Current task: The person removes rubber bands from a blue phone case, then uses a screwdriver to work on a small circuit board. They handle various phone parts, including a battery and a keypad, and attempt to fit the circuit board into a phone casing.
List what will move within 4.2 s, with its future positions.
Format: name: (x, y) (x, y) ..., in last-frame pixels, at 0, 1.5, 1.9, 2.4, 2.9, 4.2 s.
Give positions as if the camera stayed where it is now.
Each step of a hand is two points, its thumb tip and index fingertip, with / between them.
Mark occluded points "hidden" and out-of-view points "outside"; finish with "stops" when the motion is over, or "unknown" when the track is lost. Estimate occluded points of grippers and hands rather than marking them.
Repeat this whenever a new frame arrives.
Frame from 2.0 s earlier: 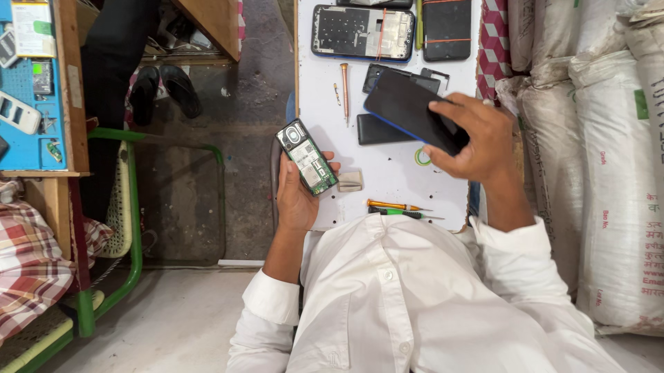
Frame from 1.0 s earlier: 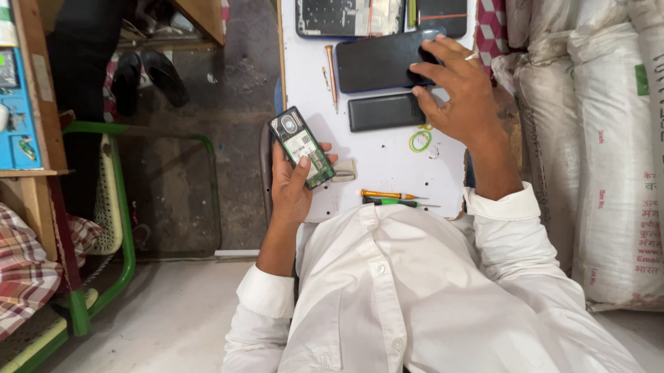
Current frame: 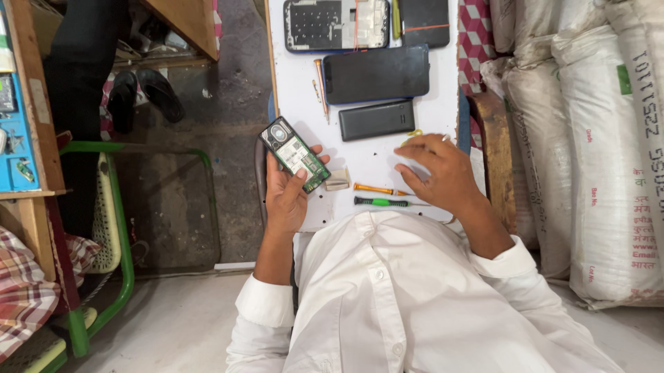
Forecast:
opened keypad phone with green circuit board: (295, 155) (300, 145) (306, 156) (313, 154) (309, 154) (307, 151)
black keypad phone casing: (377, 120) (375, 125) (453, 96) (434, 122) (383, 138) (385, 144)
dark grey phone back cover: (377, 119) (375, 125) (378, 128) (381, 133) (384, 137) (385, 144)
left hand: (305, 170)/(288, 135) (317, 149)/(298, 131) (322, 157)/(310, 144) (327, 157)/(318, 144) (322, 157)/(311, 137) (308, 166)/(291, 122)
right hand: (399, 169)/(397, 154) (376, 149)/(385, 111) (478, 101)/(443, 88) (451, 123)/(426, 105) (399, 134)/(413, 97) (401, 148)/(416, 123)

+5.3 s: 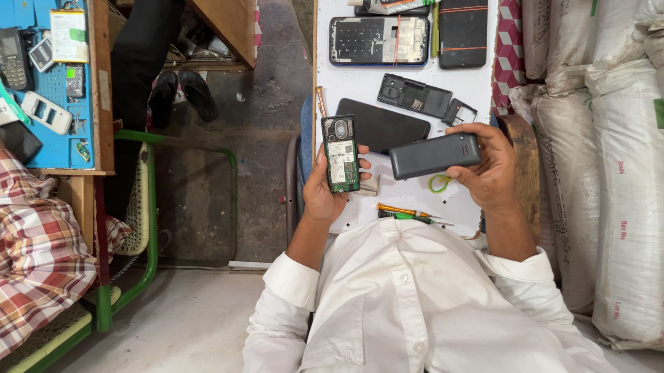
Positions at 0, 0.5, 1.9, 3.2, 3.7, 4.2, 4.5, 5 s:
opened keypad phone with green circuit board: (341, 153) (351, 155) (351, 171) (322, 178) (380, 175) (408, 169) stops
black keypad phone casing: (435, 156) (415, 163) (484, 174) (476, 175) (474, 171) (442, 162) (429, 175) (394, 157)
dark grey phone back cover: (435, 155) (415, 163) hidden hidden hidden (444, 162) (433, 175) (398, 158)
left hand: (320, 154)/(345, 135) (351, 164)/(361, 145) (337, 154)/(353, 130) (316, 154)/(336, 157) (388, 171)/(373, 132) (404, 177)/(390, 138) (423, 195)/(424, 148) (401, 177)/(383, 129)
right hand: (447, 172)/(463, 131) (435, 169)/(442, 123) (526, 131)/(457, 122) (500, 153)/(453, 127) (490, 145)/(455, 121) (455, 150)/(460, 114) (448, 163)/(440, 125) (423, 194)/(412, 142)

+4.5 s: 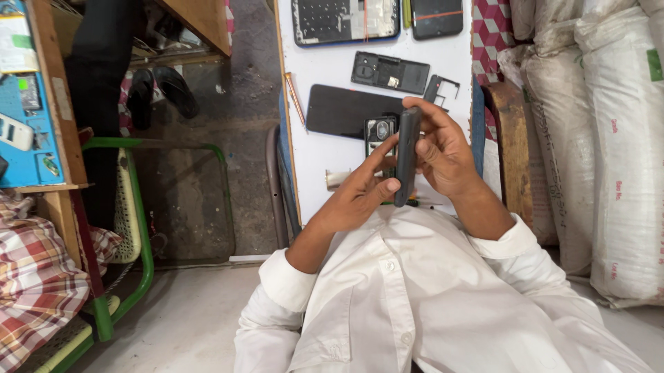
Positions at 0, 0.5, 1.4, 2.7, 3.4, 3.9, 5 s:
black keypad phone casing: (406, 156) (368, 142) (367, 149) (353, 158) (331, 155) (356, 152) (361, 149)
dark grey phone back cover: (409, 156) (371, 142) (374, 148) (385, 135) (411, 122) stops
left hand: (398, 179)/(397, 129) (376, 161)/(354, 113) (387, 177)/(355, 114) (364, 178)/(367, 132) (305, 151)/(358, 127) (358, 153)/(354, 129) (346, 161)/(378, 141)
right hand: (422, 142)/(413, 103) (400, 177)/(381, 124) (395, 176)/(378, 131) (422, 156)/(417, 145) (424, 170)/(432, 140) (390, 191)/(380, 161) (372, 191)/(369, 182)

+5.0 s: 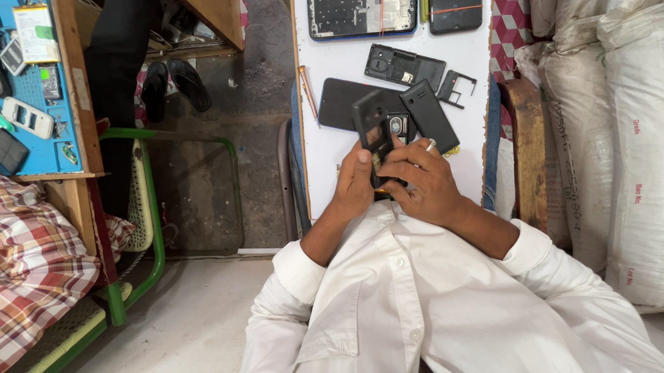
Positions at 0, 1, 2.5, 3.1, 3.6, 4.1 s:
black keypad phone casing: (376, 139) (398, 136) (394, 135) (397, 141) (402, 139) (404, 137)
left hand: (360, 150)/(393, 131) (380, 171)/(385, 122) (378, 173)/(381, 119) (370, 176)/(377, 128) (372, 168)/(376, 122) (416, 166)/(412, 135)
right hand: (386, 182)/(383, 173) (381, 174)/(390, 166) (384, 182)/(389, 168) (383, 186)/(386, 165) (415, 146)/(420, 113) (415, 145)/(419, 118)

